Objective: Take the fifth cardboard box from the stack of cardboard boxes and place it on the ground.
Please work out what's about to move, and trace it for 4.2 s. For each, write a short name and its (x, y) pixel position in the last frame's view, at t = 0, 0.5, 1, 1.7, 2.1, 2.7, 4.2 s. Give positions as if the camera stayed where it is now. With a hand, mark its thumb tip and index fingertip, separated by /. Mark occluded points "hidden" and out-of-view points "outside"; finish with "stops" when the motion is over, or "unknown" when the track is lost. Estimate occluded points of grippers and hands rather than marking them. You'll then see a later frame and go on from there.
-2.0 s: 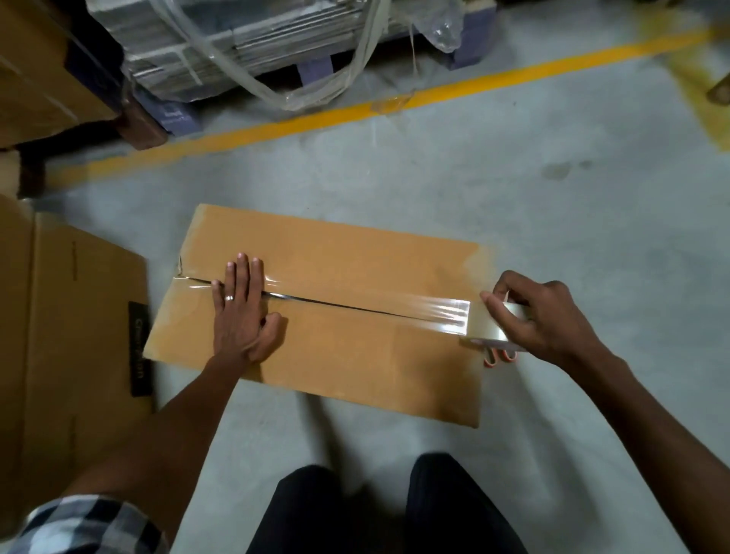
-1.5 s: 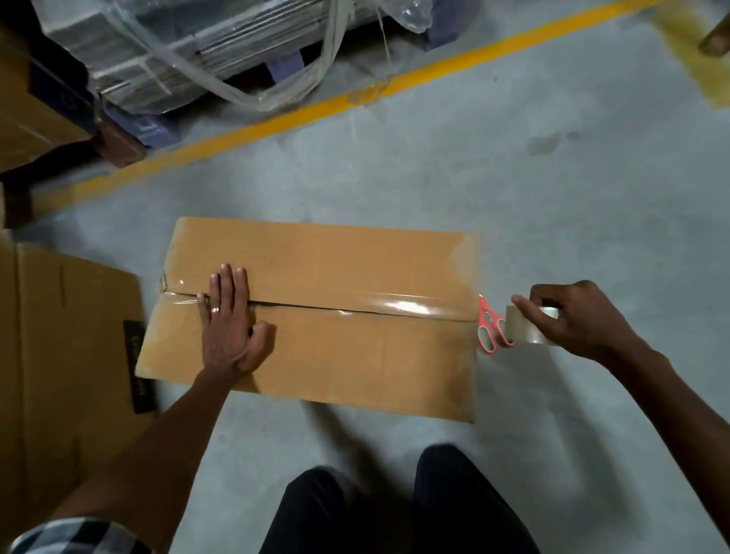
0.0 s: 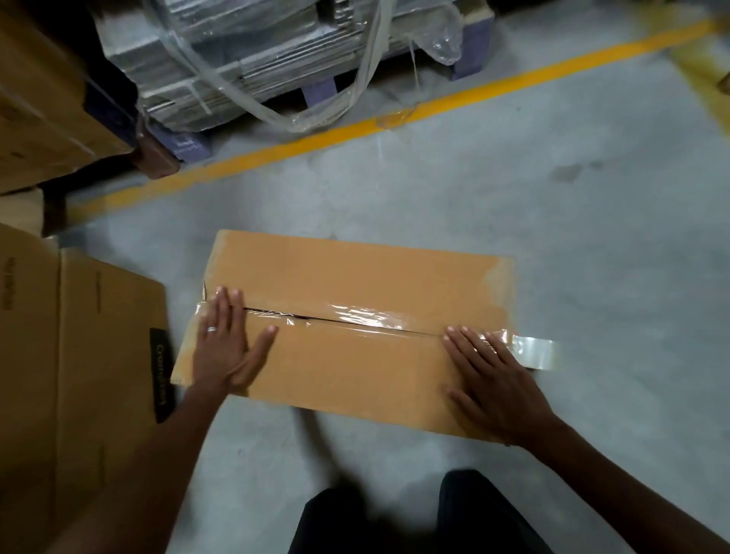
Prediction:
roll of clear packing tape: (535, 353) (518, 338) (502, 324) (504, 326) (526, 324) (533, 324) (488, 209)
orange-handled scissors: (525, 349) (525, 349) (525, 349) (518, 345) (512, 352) (500, 370) (506, 371)

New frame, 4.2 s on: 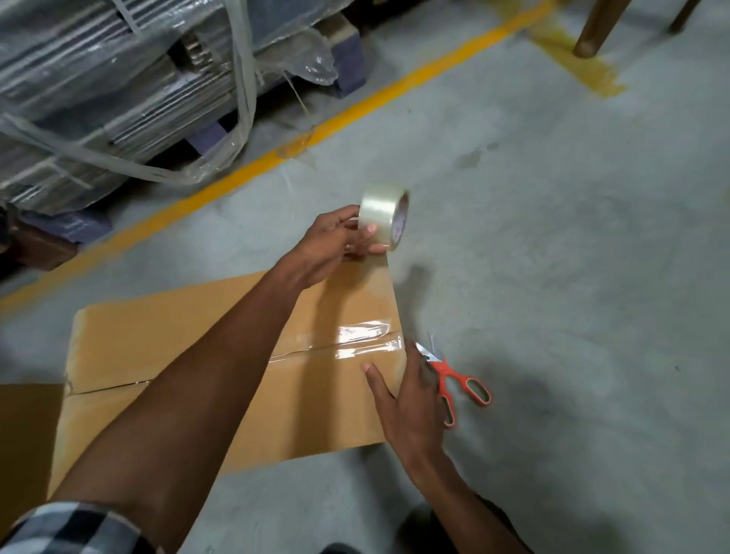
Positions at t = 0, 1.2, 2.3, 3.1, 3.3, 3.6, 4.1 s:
roll of clear packing tape: (383, 218) (360, 224) (456, 356) (465, 356) (464, 355) (475, 374) (485, 397)
left hand: (374, 233)/(379, 219) (321, 248)/(345, 219) (306, 223)/(317, 229) (312, 229)/(323, 232) (316, 232)/(324, 234) (326, 236)/(336, 241) (333, 237)/(328, 238)
right hand: (370, 363)/(407, 338) (366, 248)/(359, 211) (463, 324)/(475, 353) (463, 326)/(482, 355) (462, 324)/(482, 353) (467, 337)/(499, 370) (469, 357)/(497, 388)

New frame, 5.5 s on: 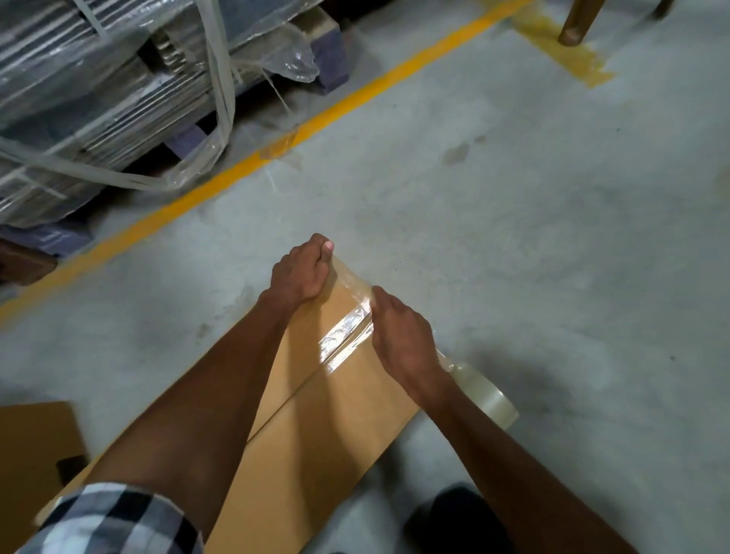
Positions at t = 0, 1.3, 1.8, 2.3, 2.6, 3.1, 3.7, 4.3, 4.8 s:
brown cardboard box with taped seam: (291, 406) (204, 355) (215, 382) stops
roll of clear packing tape: (484, 397) (484, 397) (366, 431) (377, 468) (367, 459) (366, 473) (360, 494) (353, 548) (289, 518)
orange-handled scissors: (439, 392) (439, 392) (439, 392) (447, 384) (444, 375) (485, 442) (415, 441) (404, 455) (384, 484)
left hand: (326, 241)/(325, 249) (302, 420)/(312, 328) (369, 436)/(351, 405) (383, 462)/(362, 419) (380, 454)/(370, 407) (374, 466)/(363, 428) (366, 483)/(365, 457) (354, 533)/(359, 498) (273, 504)/(278, 470)
right hand: (377, 310)/(375, 294) (373, 368)/(379, 385) (357, 407)/(358, 411) (445, 408)/(467, 401) (448, 421)/(467, 404) (523, 478)/(503, 461) (444, 480)/(453, 460) (423, 500)/(437, 462) (382, 490)/(402, 478)

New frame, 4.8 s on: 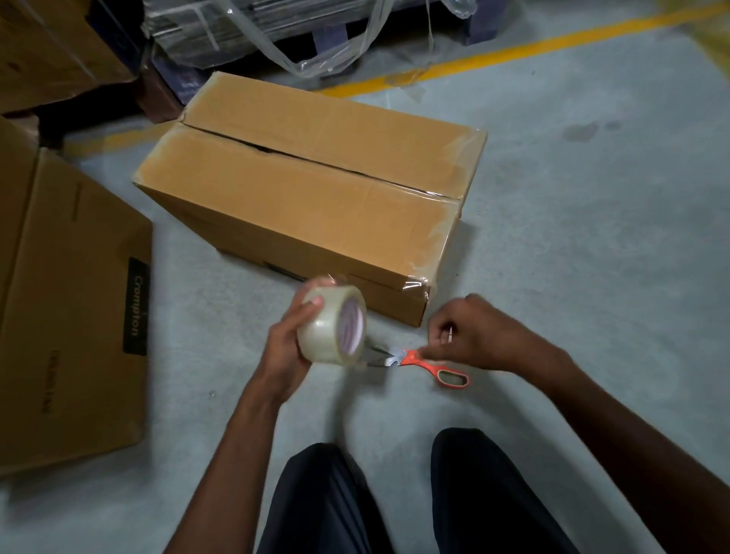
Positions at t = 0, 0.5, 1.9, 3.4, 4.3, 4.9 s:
brown cardboard box with taped seam: (317, 192) (317, 192) (359, 184) (401, 172) stops
roll of clear packing tape: (333, 326) (245, 250) (216, 274) (237, 250) (275, 247) (253, 225)
left hand: (324, 306)/(335, 288) (232, 221)/(243, 209) (208, 240)/(225, 239) (199, 211)/(217, 215) (239, 231)/(259, 231) (226, 189)/(240, 210)
right hand: (418, 354)/(442, 351) (428, 292)/(431, 275) (509, 235)/(515, 214) (254, 320)/(258, 252) (260, 282)/(264, 245) (241, 255)/(252, 222)

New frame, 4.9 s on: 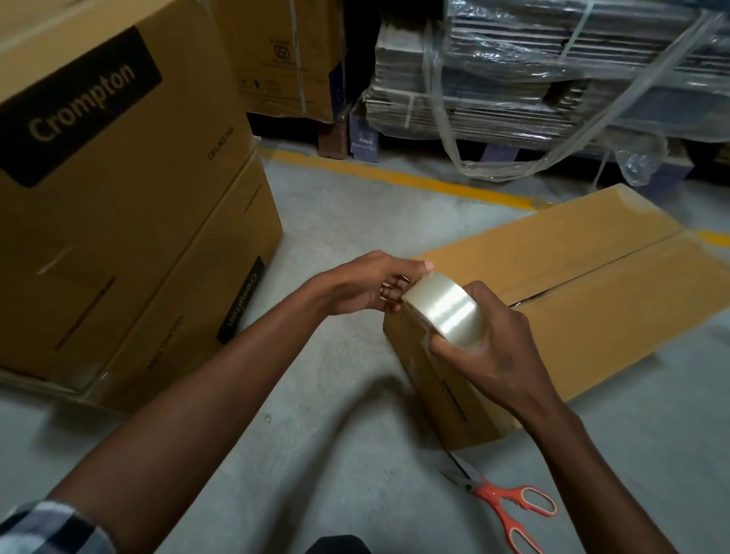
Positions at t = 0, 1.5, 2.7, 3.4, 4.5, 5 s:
roll of clear packing tape: (444, 311) (495, 381) (543, 476) (534, 502) (516, 512) hidden
left hand: (428, 266)/(426, 286) (397, 256)/(396, 265) (407, 263)/(393, 271) (409, 264)/(402, 282) (385, 261)/(410, 281) (386, 263)/(405, 288)
right hand: (427, 335)/(451, 311) (468, 372)/(492, 364) (526, 508)/(547, 423) (512, 523)/(513, 463) (425, 317)/(432, 285) (503, 438)/(501, 391)

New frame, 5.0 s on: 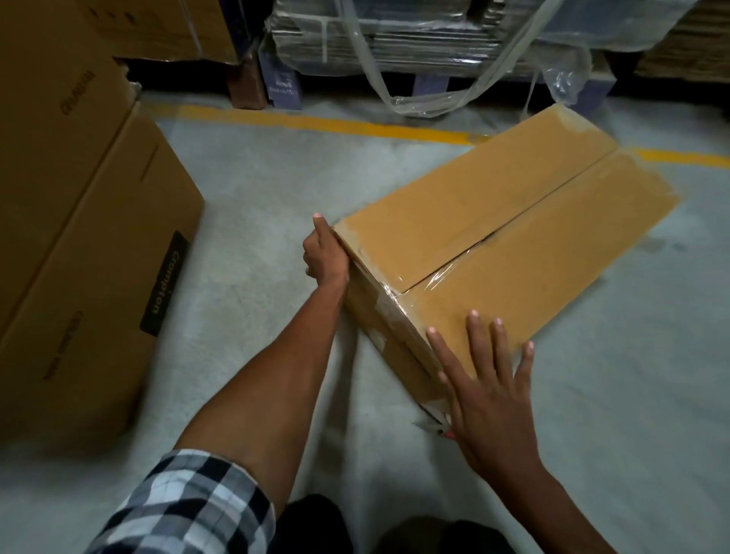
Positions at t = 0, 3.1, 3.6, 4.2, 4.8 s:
roll of clear packing tape: hidden (397, 394) (407, 455) (379, 453) (385, 461)
orange-handled scissors: (447, 434) (453, 332) (458, 393) (445, 411) (445, 411)
left hand: (312, 216)/(337, 240) (389, 370)/(397, 350) (411, 425)/(409, 410) (414, 494)/(414, 482) (360, 213)/(341, 170)
right hand: (445, 375)/(441, 329) (473, 364)/(504, 350) (459, 420)/(489, 393) (378, 328)/(407, 314) (406, 317)/(388, 310)

